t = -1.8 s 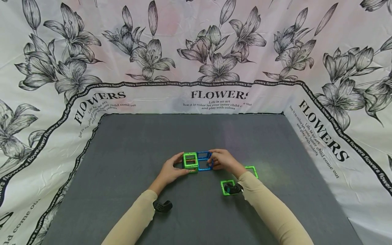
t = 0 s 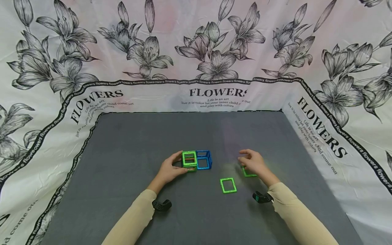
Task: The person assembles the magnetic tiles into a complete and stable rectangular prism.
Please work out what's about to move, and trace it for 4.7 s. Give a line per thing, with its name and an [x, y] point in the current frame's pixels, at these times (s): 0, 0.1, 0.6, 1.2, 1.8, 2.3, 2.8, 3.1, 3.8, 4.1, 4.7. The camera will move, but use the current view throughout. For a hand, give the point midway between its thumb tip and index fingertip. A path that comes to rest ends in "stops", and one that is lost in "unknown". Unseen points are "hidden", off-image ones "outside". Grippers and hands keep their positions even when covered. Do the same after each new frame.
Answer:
green square magnetic tile: [249, 171] [249, 171] [248, 170] [249, 170] [239, 166] [218, 159] [206, 159] stops
right hand: [241, 155] [245, 157] [250, 167] [249, 169] [241, 166] [219, 161] [208, 162] stops

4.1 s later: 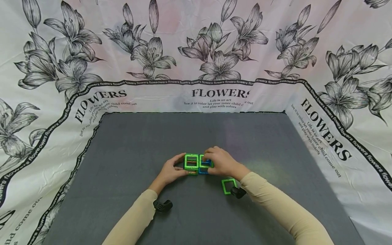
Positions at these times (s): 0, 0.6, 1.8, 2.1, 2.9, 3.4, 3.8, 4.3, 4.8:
left hand: [190, 162] [190, 161] [196, 153] [199, 156] [199, 156] [200, 157] [200, 156] [200, 157] [198, 152]
right hand: [209, 164] [209, 164] [207, 154] [206, 157] [204, 156] [204, 157] [204, 156] [204, 156] [219, 155]

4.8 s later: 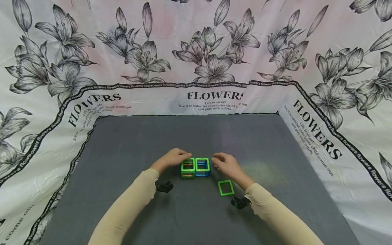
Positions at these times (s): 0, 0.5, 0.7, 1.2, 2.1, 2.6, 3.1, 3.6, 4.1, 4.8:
green square magnetic tile: [203, 164] [202, 164] [202, 164] [202, 164] [202, 164] [200, 160] [197, 159] stops
left hand: [193, 154] [185, 156] [185, 160] [187, 161] [187, 164] [189, 171] [189, 174] [189, 155] [190, 157] [190, 161]
right hand: [215, 157] [216, 163] [215, 164] [214, 165] [213, 164] [210, 157] [207, 154] [213, 161] [212, 158] [206, 160]

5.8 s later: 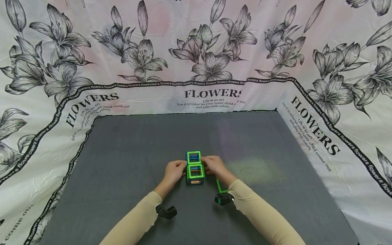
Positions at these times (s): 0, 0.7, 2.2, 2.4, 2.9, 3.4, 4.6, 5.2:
green square magnetic tile: [224, 186] [224, 186] [222, 183] [220, 180] [224, 174] [222, 170] [202, 160] [202, 161]
right hand: [203, 160] [208, 159] [221, 185] [220, 179] [223, 167] [222, 162] [204, 151] [203, 151]

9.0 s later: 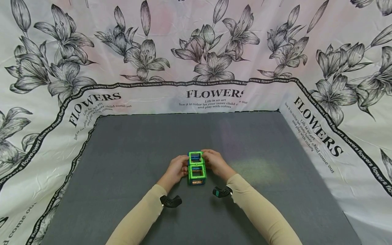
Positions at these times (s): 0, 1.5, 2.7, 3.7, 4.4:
green and blue magnetic tile box: [197, 167] [197, 167] [192, 161] stops
left hand: [192, 157] [184, 179] [182, 153] stops
right hand: [204, 152] [197, 147] [210, 154] stops

